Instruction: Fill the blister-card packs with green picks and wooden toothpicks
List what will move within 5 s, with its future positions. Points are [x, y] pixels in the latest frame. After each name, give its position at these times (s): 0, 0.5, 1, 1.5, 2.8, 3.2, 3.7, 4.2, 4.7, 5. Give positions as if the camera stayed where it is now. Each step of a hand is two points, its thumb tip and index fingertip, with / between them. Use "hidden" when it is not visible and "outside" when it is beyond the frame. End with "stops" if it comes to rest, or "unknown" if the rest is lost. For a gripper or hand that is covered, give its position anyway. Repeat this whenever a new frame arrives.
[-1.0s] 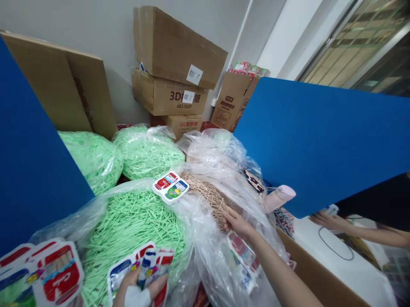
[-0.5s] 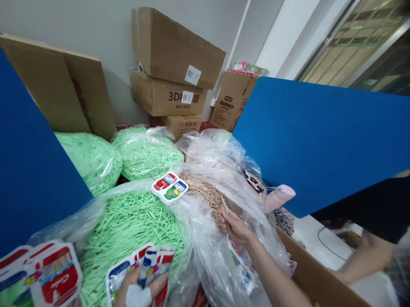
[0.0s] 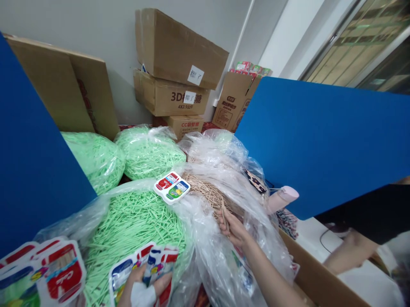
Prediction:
cola and lime printed pouch: hidden [188, 240] [181, 239] [171, 242] [147, 249] [135, 240] [129, 236] [125, 237] [130, 239] [124, 241]
bunch of brown sticks: [224, 213] [232, 210] [194, 224] [183, 228] hidden hidden hidden hidden hidden hidden
right hand: [224, 210]/[220, 213] [232, 207]/[224, 204] [200, 225]/[192, 217] [192, 227]/[190, 199] [162, 237]/[159, 222] [139, 236]/[149, 237] [176, 237]/[168, 223] [164, 236]/[159, 218] [162, 231]/[157, 219] [178, 225]/[171, 228]

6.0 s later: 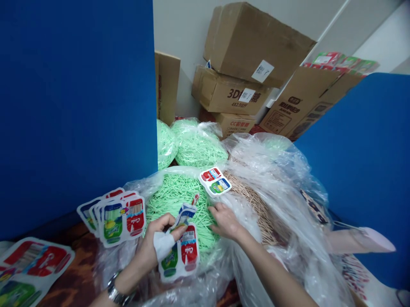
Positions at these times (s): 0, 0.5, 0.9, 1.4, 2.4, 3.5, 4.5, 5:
cola and lime printed pouch: [186, 215] [187, 216] [186, 216] [187, 218] [186, 215] [197, 212] [190, 215] [141, 223]
bunch of green sticks: hidden hidden [213, 205] [210, 214] [218, 212] hidden hidden hidden
left hand: [181, 226]/[168, 232] [182, 227]/[170, 234] [182, 227]/[170, 234] [184, 227]/[171, 235] [184, 225]/[172, 233] [194, 223]/[192, 230] [188, 223]/[180, 224] [136, 230]/[136, 226]
right hand: [213, 226]/[210, 212] [214, 222]/[211, 217] [219, 216]/[215, 214] [216, 219]/[216, 220] [215, 210]/[212, 216] unknown

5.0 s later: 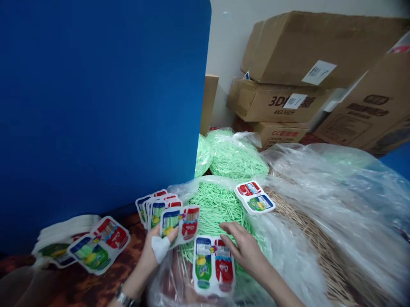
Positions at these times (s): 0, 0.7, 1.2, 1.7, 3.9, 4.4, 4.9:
cola and lime printed pouch: [180, 223] [171, 214] stops
cola and lime printed pouch: [214, 265] [219, 254] [226, 268] [217, 256] hidden [239, 262] [238, 264]
left hand: [178, 228]/[177, 224] [195, 246]/[192, 223] [226, 268]/[206, 223] [226, 266]/[220, 252] unknown
right hand: [224, 236]/[220, 229] [237, 235]/[231, 232] [235, 236]/[230, 245] [235, 236]/[229, 243] [348, 302]/[338, 275] [338, 277]/[333, 273] [337, 271]/[333, 269]

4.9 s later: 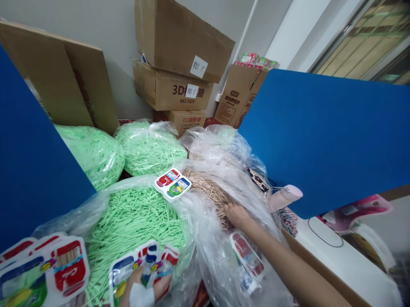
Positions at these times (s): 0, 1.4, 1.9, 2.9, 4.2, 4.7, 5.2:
cola and lime printed pouch: [160, 266] [188, 237] [213, 220] [210, 216] [183, 220] [187, 224] [185, 227]
bunch of brown sticks: hidden [235, 206] [251, 198] [228, 204] hidden hidden hidden
single brown stick: hidden hidden hidden hidden [224, 195] [219, 197] [197, 210]
left hand: [166, 273]/[163, 278] [196, 247]/[192, 248] [217, 224]/[213, 228] [217, 222]/[214, 217] [191, 220]/[189, 214] [193, 235]/[189, 228] [191, 243]/[189, 231]
right hand: [228, 211]/[227, 211] [233, 203]/[230, 206] [246, 198]/[239, 195] [233, 199]/[226, 191] [228, 197]/[224, 194] [228, 197]/[235, 186] [202, 206]/[208, 199]

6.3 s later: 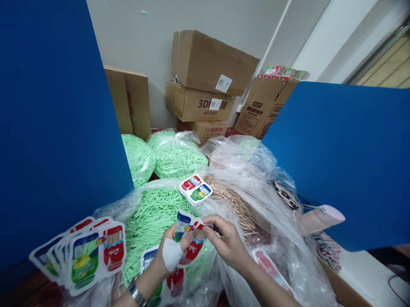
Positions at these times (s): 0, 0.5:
cola and lime printed pouch: [190, 235] [173, 275]
left hand: [193, 231]/[193, 229] [175, 286]/[178, 258]
right hand: [207, 228]/[202, 223] [175, 271]/[183, 273]

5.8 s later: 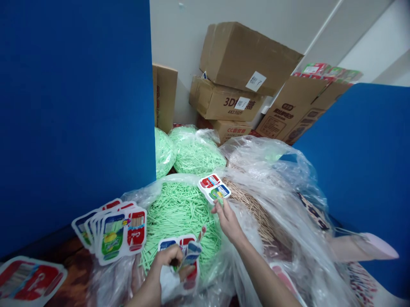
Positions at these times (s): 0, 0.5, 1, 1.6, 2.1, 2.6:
cola and lime printed pouch: [192, 252] [190, 241] [195, 233] [194, 230] [191, 228] [170, 261]
bunch of green sticks: [219, 203] [231, 205] [216, 215] [199, 222] hidden hidden
left hand: [188, 265]/[175, 270] [187, 253]/[177, 260] [187, 247]/[183, 254] [194, 242]/[184, 249] [176, 235]/[175, 237] unknown
right hand: [219, 202]/[216, 202] [233, 198]/[228, 196] [214, 214]/[207, 213] [214, 225]/[205, 204] [206, 215]/[206, 215] [192, 235]/[192, 234]

